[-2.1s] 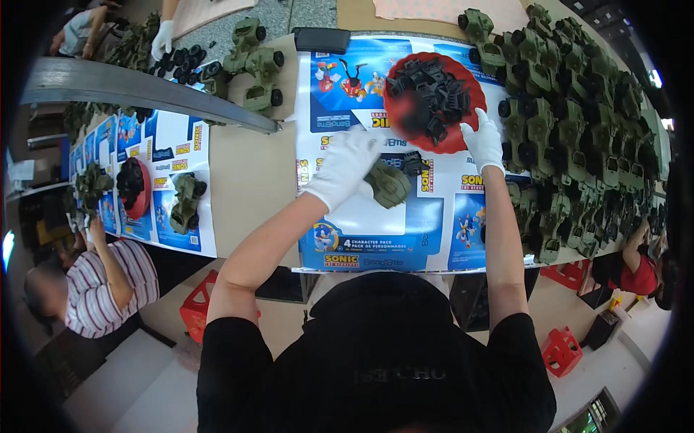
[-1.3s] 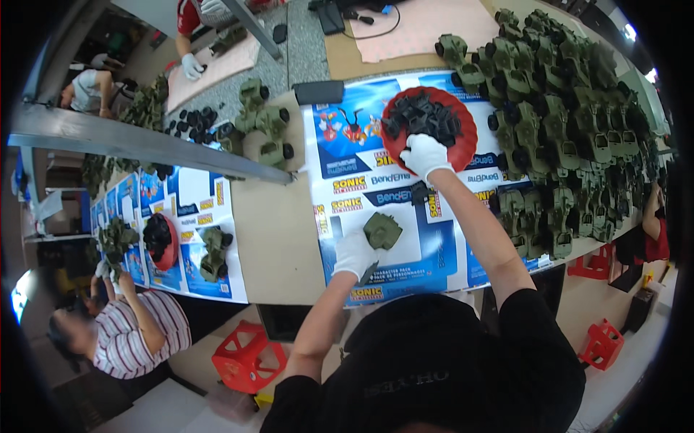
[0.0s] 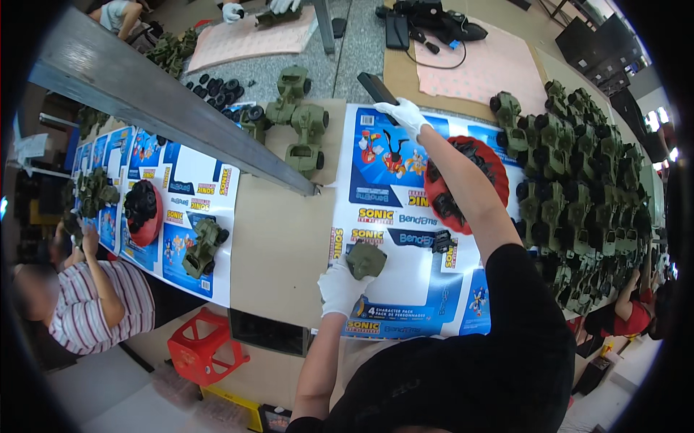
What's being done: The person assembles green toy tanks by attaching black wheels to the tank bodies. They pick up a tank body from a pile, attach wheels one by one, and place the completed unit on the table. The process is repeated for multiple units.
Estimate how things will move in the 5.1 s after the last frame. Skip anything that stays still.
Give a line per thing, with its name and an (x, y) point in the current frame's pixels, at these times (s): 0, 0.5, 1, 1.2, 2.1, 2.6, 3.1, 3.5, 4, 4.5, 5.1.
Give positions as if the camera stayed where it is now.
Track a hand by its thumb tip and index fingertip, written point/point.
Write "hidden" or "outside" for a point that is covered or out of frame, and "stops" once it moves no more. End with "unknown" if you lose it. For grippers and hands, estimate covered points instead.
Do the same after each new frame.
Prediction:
black rectangular device: (378, 91) (461, 98) hidden hidden hidden hidden hidden hidden hidden hidden hidden
green toy vehicle: (362, 265) (362, 256) (365, 257) (371, 255) (368, 261) (367, 306) (408, 332) (424, 334) (432, 342) (435, 365) (446, 379)
black plastic part: hidden hidden hidden hidden hidden (453, 202) (471, 266) (465, 312) (466, 318) (469, 316) hidden
left hand: (374, 279)/(349, 264) (373, 270)/(350, 251) (378, 267)/(360, 254) (378, 265)/(358, 254) (386, 272)/(362, 242) (382, 306)/(365, 271) (413, 345)/(410, 293) (418, 344)/(426, 296) (436, 356)/(430, 306) (453, 366)/(436, 324) (416, 376)/(439, 337)
right hand: (376, 107)/(385, 107) (467, 159)/(451, 107) unknown

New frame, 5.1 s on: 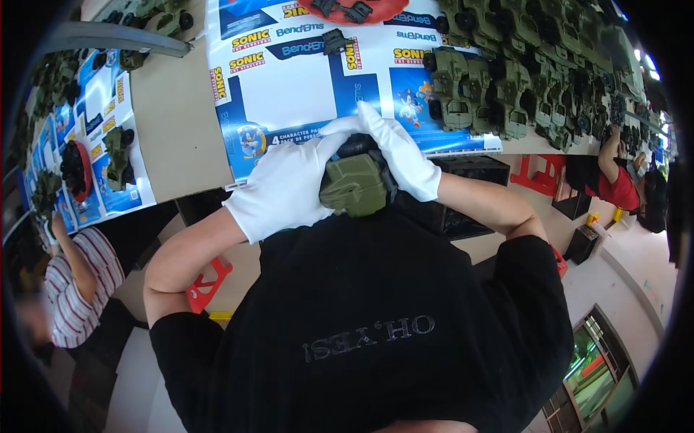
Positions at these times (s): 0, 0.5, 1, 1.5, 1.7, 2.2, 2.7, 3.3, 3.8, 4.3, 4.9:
green toy vehicle: (345, 182) (338, 196) (351, 57) outside outside outside outside outside hidden hidden hidden
green toy vehicle: (171, 12) (171, 12) (171, 12) (171, 12) (171, 12) (171, 12) (171, 12) (171, 12) (205, 15) (278, 75) (298, 134)
black plastic part: hidden hidden hidden hidden hidden hidden hidden (384, 6) (383, 31) (361, 69) (393, 82)
left hand: (327, 199)/(340, 136) (310, 201)/(327, 141) (352, 56)/(337, 46) (312, 78)/(298, 72) (307, 94)/(296, 88) (307, 91)/(301, 84) (315, 53)/(309, 36) (236, 2)/outside (223, 3)/(183, 18) (294, 103)/(250, 57) (312, 156)/(319, 120)
right hand: (362, 103)/(324, 134) (342, 135)/(315, 145) (342, 126)/(369, 60) outside outside outside outside (378, 10)/(387, 1) (382, 31)/(386, 18) (359, 67)/(364, 56) (385, 72)/(387, 58)

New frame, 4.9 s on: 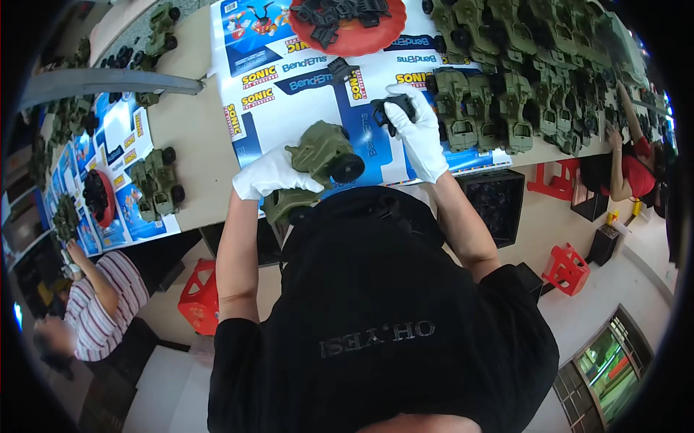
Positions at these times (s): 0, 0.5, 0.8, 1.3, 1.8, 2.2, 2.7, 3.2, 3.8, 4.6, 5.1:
red bowl of black parts: (347, 17) (347, 17) (347, 17) (347, 17) (347, 17) (347, 17) (347, 17) (347, 17) (347, 17) (319, 21) (327, 20)
green toy vehicle: (309, 170) (324, 198) (335, 199) (338, 200) (340, 201) (342, 198) (351, 208) (356, 226) (367, 111) outside (416, 6)
black plastic part: (395, 111) (374, 160) (389, 164) (389, 154) (388, 145) (378, 150) (399, 173) hidden hidden hidden hidden
left hand: (323, 190)/(329, 154) (349, 217)/(343, 164) (360, 220)/(339, 172) (362, 221)/(330, 175) (362, 218)/(328, 174) (367, 212)/(328, 170) (363, 230)/(347, 168) (337, 227)/(353, 179) (390, 106)/(372, 93) (280, 44)/(285, 48) (180, 37)/(148, 42)
right hand: (386, 103)/(386, 88) (379, 141)/(371, 147) (384, 103)/(366, 134) (373, 123)/(351, 147) (397, 129)/(371, 124) (384, 138)/(357, 134) (384, 128)/(358, 154) (374, 165)/(349, 184) (367, 164)/(400, 98) (409, 16)/outside (338, 99)/(360, 71)

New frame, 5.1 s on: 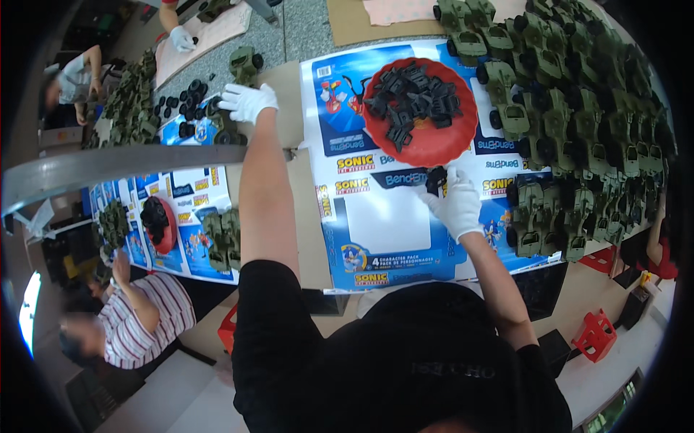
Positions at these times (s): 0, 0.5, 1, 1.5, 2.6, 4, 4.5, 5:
green toy vehicle: (243, 71) (298, 91) (347, 114) (374, 243) (407, 303) (426, 312) stops
black plastic part: (436, 180) (433, 179) (437, 184) (435, 187) (457, 313) (472, 273) (474, 271) (478, 273)
left hand: (267, 84)/(231, 81) (286, 77)/(279, 83) (338, 130)/(349, 88) (388, 247)/(383, 229) (411, 326)/(428, 276) (452, 328)/(438, 289) (456, 322)/(440, 285) (458, 323)/(441, 284)
right hand: (429, 196)/(452, 170) (422, 191)/(444, 161) (426, 194)/(442, 172) (427, 196)/(438, 178) (453, 306)/(441, 278) (495, 221)/(453, 252) stops

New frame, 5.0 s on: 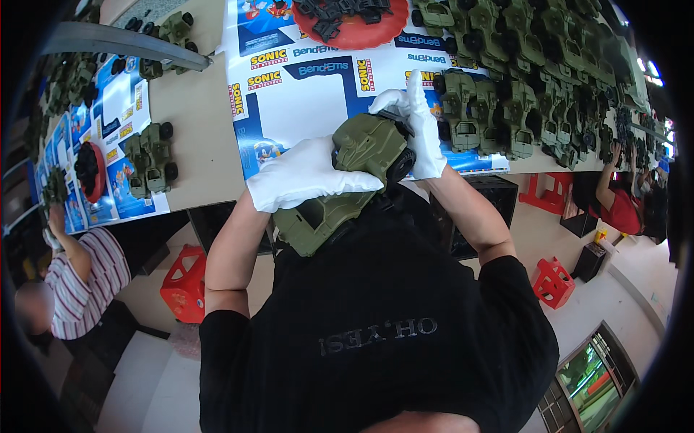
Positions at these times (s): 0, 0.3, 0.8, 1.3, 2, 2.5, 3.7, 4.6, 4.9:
red bowl of black parts: (350, 13) (350, 13) (350, 13) (350, 13) (350, 13) (352, 11) (352, 30) stops
green toy vehicle: (345, 180) (341, 178) (359, 204) (359, 119) outside outside hidden hidden hidden
green toy vehicle: (173, 36) (173, 36) (173, 36) (173, 36) (173, 36) (173, 36) (241, 132) (304, 135) (293, 114)
black plastic part: (395, 119) (390, 143) (386, 103) (382, 77) hidden hidden hidden hidden hidden
black plastic part: hidden hidden hidden hidden hidden hidden (372, 17) (399, 38) (402, 42)
left hand: (382, 187)/(359, 157) (353, 201)/(348, 147) (336, 202)/(356, 150) (383, 126)/(368, 92) (364, 74)/(361, 68) (247, 71)/(245, 69) (258, 129)/(229, 138) (297, 134)/(252, 130) (305, 108)/(274, 75)
right hand: (414, 74)/(372, 111) (389, 99)/(346, 116) (394, 127)/(363, 153) (396, 98)/(401, 82) (442, 10)/outside (349, 69)/(350, 57) (371, 28)/(376, 6) (388, 41)/(399, 27) (402, 49)/(406, 32)

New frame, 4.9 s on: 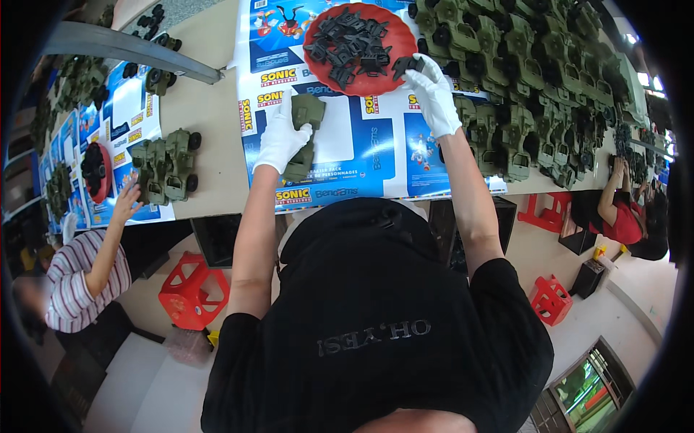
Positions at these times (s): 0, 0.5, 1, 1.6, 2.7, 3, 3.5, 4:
green toy vehicle: (301, 134) (311, 139) (310, 146) (333, 184) (347, 192) (351, 191) (358, 202) (362, 225)
black plastic part: (408, 67) (393, 131) (382, 113) (394, 136) (387, 140) (390, 138) (398, 183) hidden
left hand: (312, 128)/(283, 93) (325, 149)/(298, 130) (324, 154)/(303, 129) (357, 200)/(324, 161) (376, 198)/(333, 171) (382, 199)/(337, 169) (352, 207)/(349, 161) (346, 221)/(355, 189)
right hand: (407, 74)/(412, 57) (396, 140)/(397, 119) (379, 124)/(381, 100) (405, 127)/(379, 116) (402, 131)/(373, 125) (406, 128)/(374, 124) (393, 140)/(373, 154) (390, 165)/(366, 184)

